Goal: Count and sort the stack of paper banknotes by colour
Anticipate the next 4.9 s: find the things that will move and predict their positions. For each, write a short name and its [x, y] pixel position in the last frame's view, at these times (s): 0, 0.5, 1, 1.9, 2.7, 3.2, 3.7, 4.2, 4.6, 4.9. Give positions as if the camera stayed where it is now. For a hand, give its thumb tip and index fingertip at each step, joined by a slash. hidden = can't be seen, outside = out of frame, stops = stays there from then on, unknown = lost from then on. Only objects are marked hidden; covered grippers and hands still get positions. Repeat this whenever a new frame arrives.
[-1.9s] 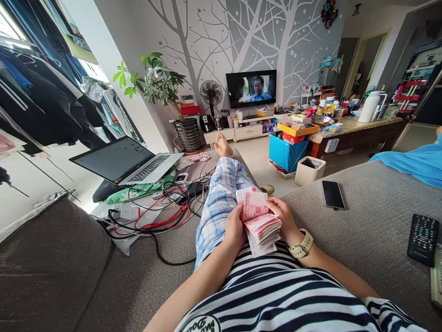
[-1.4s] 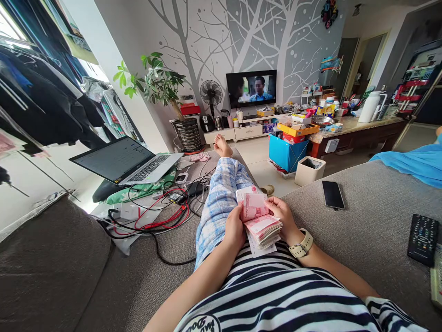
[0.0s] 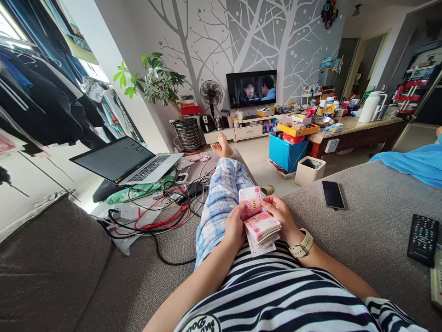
stack of paper banknotes: [258, 220] [261, 222] [262, 223] [261, 222] [250, 201] [247, 200] [242, 203] [232, 226] stops
left hand: [246, 205]/[247, 207] [251, 207]/[254, 206] [249, 207]/[251, 209] [246, 205]/[250, 207] [239, 198]/[250, 195] [244, 201]/[249, 196] [240, 203]/[239, 201] [225, 211]/[229, 198] [225, 210]/[224, 196] [224, 210]/[224, 195]
right hand: [263, 202]/[265, 203] [264, 203]/[264, 206] [266, 200]/[269, 208] [267, 199]/[268, 205] [254, 197]/[251, 191] [252, 194]/[249, 193] [245, 208]/[242, 204] [240, 234]/[239, 215] [247, 253]/[236, 239] [247, 253]/[238, 242]

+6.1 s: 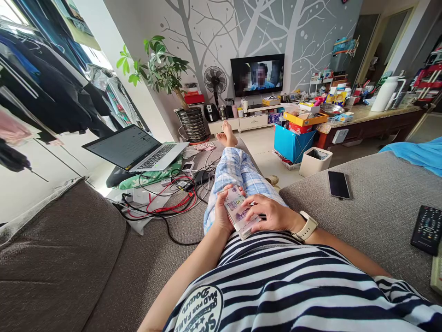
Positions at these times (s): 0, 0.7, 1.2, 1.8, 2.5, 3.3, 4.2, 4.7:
stack of paper banknotes: [239, 212] [240, 214] [240, 215] [240, 215] [236, 213] [270, 182] [267, 192] [259, 192]
left hand: [229, 192]/[232, 188] [228, 193]/[232, 189] [229, 194]/[231, 191] [228, 195]/[232, 192] [223, 196]/[223, 189] [270, 190]/[270, 185] [268, 198]/[273, 201] [255, 194]/[259, 194]
right hand: [252, 233]/[247, 223] [253, 239]/[245, 226] [252, 238]/[245, 224] [253, 236]/[245, 224] [235, 202]/[237, 199] [278, 187]/[274, 183] [272, 183]/[265, 189] [262, 183]/[257, 185]

